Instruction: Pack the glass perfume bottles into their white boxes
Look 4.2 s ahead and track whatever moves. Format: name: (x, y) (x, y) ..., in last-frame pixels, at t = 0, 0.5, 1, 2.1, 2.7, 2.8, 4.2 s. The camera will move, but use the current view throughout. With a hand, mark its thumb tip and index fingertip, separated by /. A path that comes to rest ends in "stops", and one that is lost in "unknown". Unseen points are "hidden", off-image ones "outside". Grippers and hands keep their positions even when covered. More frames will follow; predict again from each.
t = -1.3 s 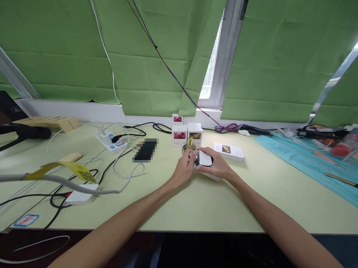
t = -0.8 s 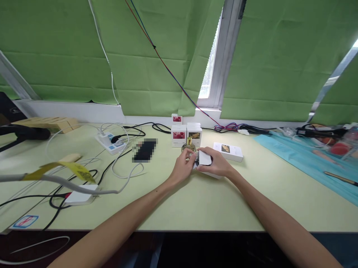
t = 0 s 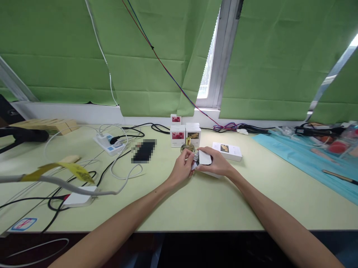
left hand: (196, 153)/(193, 158) (197, 154)/(193, 160) (197, 154)/(194, 160) (200, 156)/(198, 160) (195, 151)/(199, 156) (196, 152)/(198, 154) (190, 146)/(188, 151)

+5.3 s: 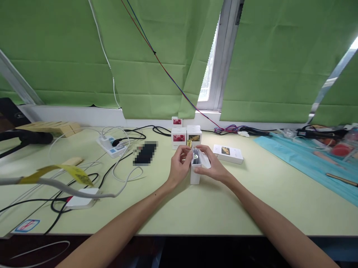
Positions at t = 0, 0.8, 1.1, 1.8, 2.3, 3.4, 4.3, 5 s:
left hand: (193, 152)/(191, 152) (197, 155)/(193, 150) (196, 156)/(197, 155) (191, 149)/(198, 156) (197, 157)/(199, 156) (197, 157)/(198, 152) stops
right hand: (193, 169)/(196, 148) (195, 174)/(197, 144) (195, 177)/(198, 142) (196, 165)/(200, 140) (197, 158)/(199, 143) (198, 157)/(197, 153) (204, 152)/(207, 144) (200, 158)/(198, 150)

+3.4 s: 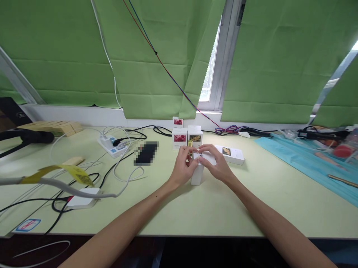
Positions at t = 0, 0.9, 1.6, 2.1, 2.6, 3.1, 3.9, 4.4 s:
left hand: (198, 157)/(199, 153) (199, 158)/(199, 153) (201, 157)/(199, 153) (203, 160)/(199, 151) (203, 160)/(198, 152) (204, 161)/(197, 150) stops
right hand: (199, 157)/(199, 154) (205, 153)/(208, 145) (201, 158)/(199, 150) (201, 158)/(196, 152) stops

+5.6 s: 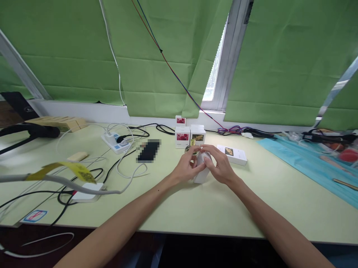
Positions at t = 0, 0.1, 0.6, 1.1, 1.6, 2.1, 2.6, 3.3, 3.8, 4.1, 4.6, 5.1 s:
left hand: (207, 162)/(204, 151) (207, 162)/(204, 151) (207, 163)/(201, 150) (206, 163)/(202, 153) (206, 163)/(204, 156) (205, 164)/(204, 160) (205, 166)/(203, 161) (198, 153)/(199, 146) (199, 153)/(201, 145) (198, 154)/(200, 145) stops
right hand: (205, 157)/(199, 153) (205, 157)/(199, 153) (204, 157)/(200, 148) (203, 157)/(199, 148) (204, 157)/(198, 148) (204, 157)/(197, 146) (202, 159)/(197, 146) (199, 162)/(198, 144) (195, 167)/(197, 142) (193, 170)/(199, 140) stops

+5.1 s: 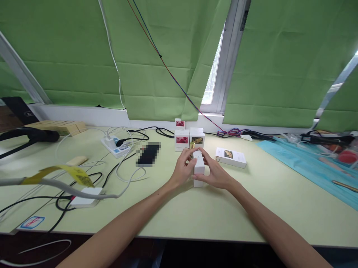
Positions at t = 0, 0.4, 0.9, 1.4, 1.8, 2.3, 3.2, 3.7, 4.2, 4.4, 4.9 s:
white perfume box with green picture: (199, 170) (198, 169) (198, 166) (196, 165) (190, 165) (174, 161) (178, 147) (179, 142) stops
left hand: (196, 158)/(199, 149) (195, 158)/(198, 151) (205, 163)/(202, 154) (201, 161)/(198, 157) (190, 159)/(188, 157) (172, 156)/(172, 151) (172, 149)/(178, 138) (174, 150)/(180, 136) (177, 150)/(182, 134) stops
right hand: (193, 176)/(197, 145) (194, 179)/(198, 145) (195, 172)/(201, 145) (194, 175)/(199, 147) (191, 177)/(198, 148) (191, 177)/(196, 150) (191, 178)/(195, 151) stops

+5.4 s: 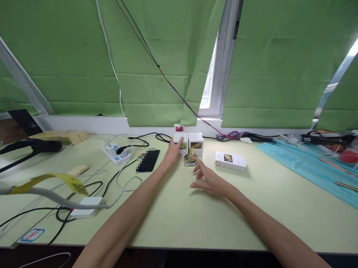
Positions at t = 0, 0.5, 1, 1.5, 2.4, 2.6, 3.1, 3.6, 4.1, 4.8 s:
white perfume box with gold picture: (231, 161) (231, 161) (231, 161) (231, 161) (231, 161) (231, 160) (226, 163) (220, 164) (213, 168) (209, 169)
left hand: (177, 154)/(183, 139) (178, 154)/(184, 138) (179, 155)/(178, 135) (187, 151)/(185, 145) (195, 166)/(190, 150) (194, 166)/(190, 150) (191, 166)/(188, 150) (185, 163)/(183, 148) (196, 165)/(196, 161) (197, 162)/(197, 158)
right hand: (190, 185)/(193, 158) (190, 186)/(193, 158) (191, 185)/(193, 158) (197, 170)/(195, 161) (216, 159)/(220, 150) (216, 164)/(219, 152) (212, 169)/(213, 153) (214, 175)/(211, 155) (206, 179)/(206, 157) (200, 182)/(200, 157)

